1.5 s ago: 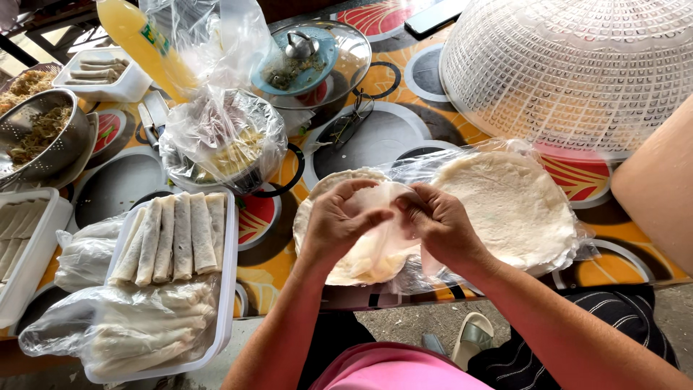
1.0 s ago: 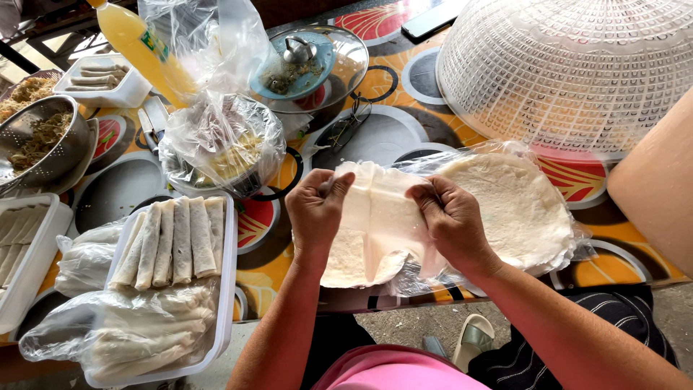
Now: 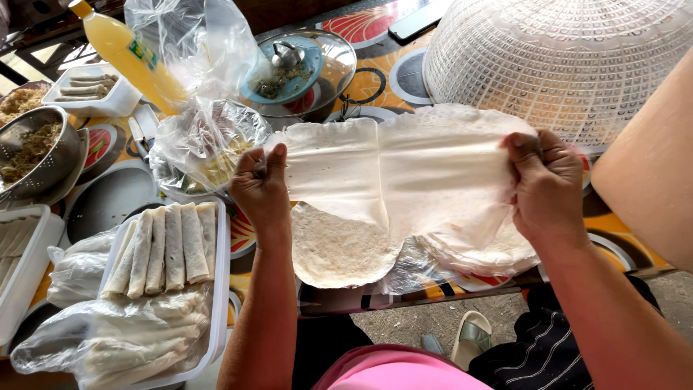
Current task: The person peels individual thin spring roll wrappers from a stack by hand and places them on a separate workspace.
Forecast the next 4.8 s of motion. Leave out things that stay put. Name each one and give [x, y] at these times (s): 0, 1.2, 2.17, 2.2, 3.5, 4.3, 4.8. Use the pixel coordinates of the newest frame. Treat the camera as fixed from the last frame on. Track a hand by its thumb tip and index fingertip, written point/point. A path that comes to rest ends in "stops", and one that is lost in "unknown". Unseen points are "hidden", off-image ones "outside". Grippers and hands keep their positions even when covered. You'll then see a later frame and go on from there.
thin round spring roll wrapper: [449, 179] [462, 245] [465, 195] [466, 198] [478, 195] [478, 195] hidden
thin round spring roll wrapper: [334, 173] [327, 210] [327, 210] [327, 210] [372, 236] [461, 229] [467, 182]
left hand: [282, 149]/[279, 159] [447, 222]/[451, 209] [426, 220]/[420, 210] [422, 220]/[416, 205] [354, 214]/[353, 199] [412, 200]/[416, 202] [444, 212]/[447, 215]
right hand: [518, 136]/[509, 147] [511, 201]/[500, 194] [502, 247]/[502, 237] [502, 247]/[501, 235] [400, 204]/[397, 201] [492, 180]/[483, 175] [504, 214]/[499, 210]

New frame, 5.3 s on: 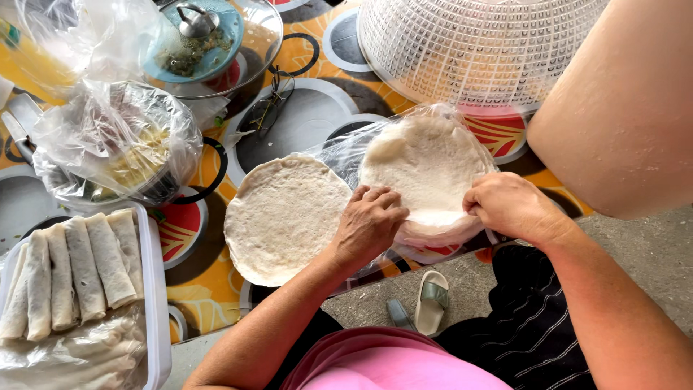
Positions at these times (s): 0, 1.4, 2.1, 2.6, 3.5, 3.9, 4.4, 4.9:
left hand: [404, 217]/[403, 217] [264, 319]/[254, 304] [247, 261]/[219, 230] [245, 263]/[220, 232] [257, 266]/[227, 236] [258, 265]/[229, 236] [260, 260]/[218, 229] [255, 257]/[223, 228]
right hand: [475, 207]/[467, 207] [313, 280]/[313, 272] [315, 279]/[313, 274] [269, 271]/[277, 263] [254, 265]/[260, 261] [263, 255]/[268, 252] [264, 256]/[268, 254] [258, 273]/[273, 260]

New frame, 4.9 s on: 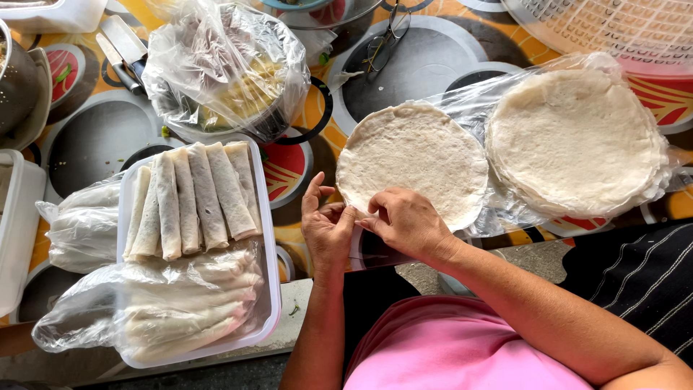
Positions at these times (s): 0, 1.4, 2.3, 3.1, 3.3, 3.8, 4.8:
left hand: [353, 206]/[322, 173] [354, 206]/[356, 190] [379, 219]/[365, 179] [388, 205]/[382, 200] [390, 203]/[381, 199] [406, 239]/[391, 188] [404, 199]/[406, 187]
right hand: [362, 222]/[375, 212] [391, 201]/[390, 199] [398, 230]/[390, 227] [391, 223]/[405, 211] [402, 216]/[411, 220] [405, 193]/[405, 193] [438, 207]/[441, 205]

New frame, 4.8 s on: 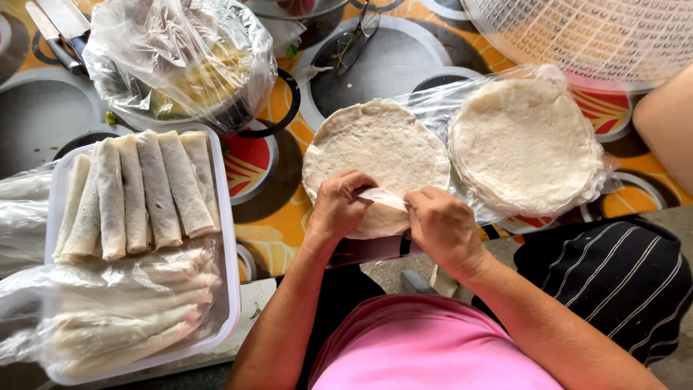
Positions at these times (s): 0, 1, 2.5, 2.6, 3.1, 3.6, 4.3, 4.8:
thin round spring roll wrapper: [377, 173] [379, 172] [368, 174] [364, 168] [357, 173] [375, 167] [386, 155] [393, 153]
left hand: [375, 200]/[377, 188] [401, 207]/[386, 188] [329, 201]/[327, 193] [331, 197]/[326, 191] [341, 231]/[334, 224] [346, 232]/[313, 192] [329, 168]/[328, 163] [324, 165]/[324, 152]
right hand: [408, 208]/[411, 206] [418, 180]/[420, 175] [388, 222]/[388, 172] [364, 232]/[360, 172] [341, 173]/[338, 171] [389, 138]/[388, 136] [338, 179]/[344, 138] [344, 141]/[355, 138]

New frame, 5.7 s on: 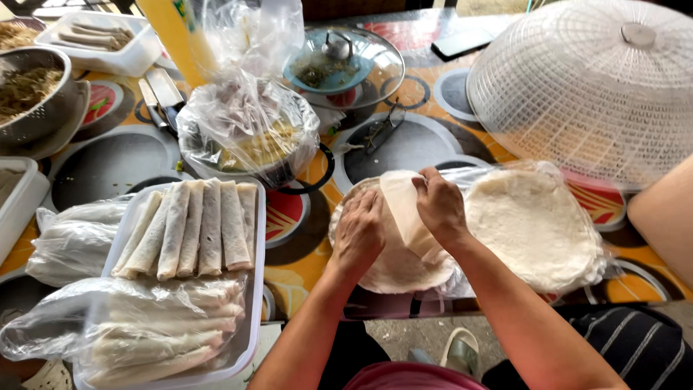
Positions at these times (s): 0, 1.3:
thin round spring roll wrapper: [409, 214] [429, 224]
left hand: [371, 219]/[375, 197] [393, 218]/[398, 192]
right hand: [414, 178]/[418, 179] [414, 195]/[438, 178]

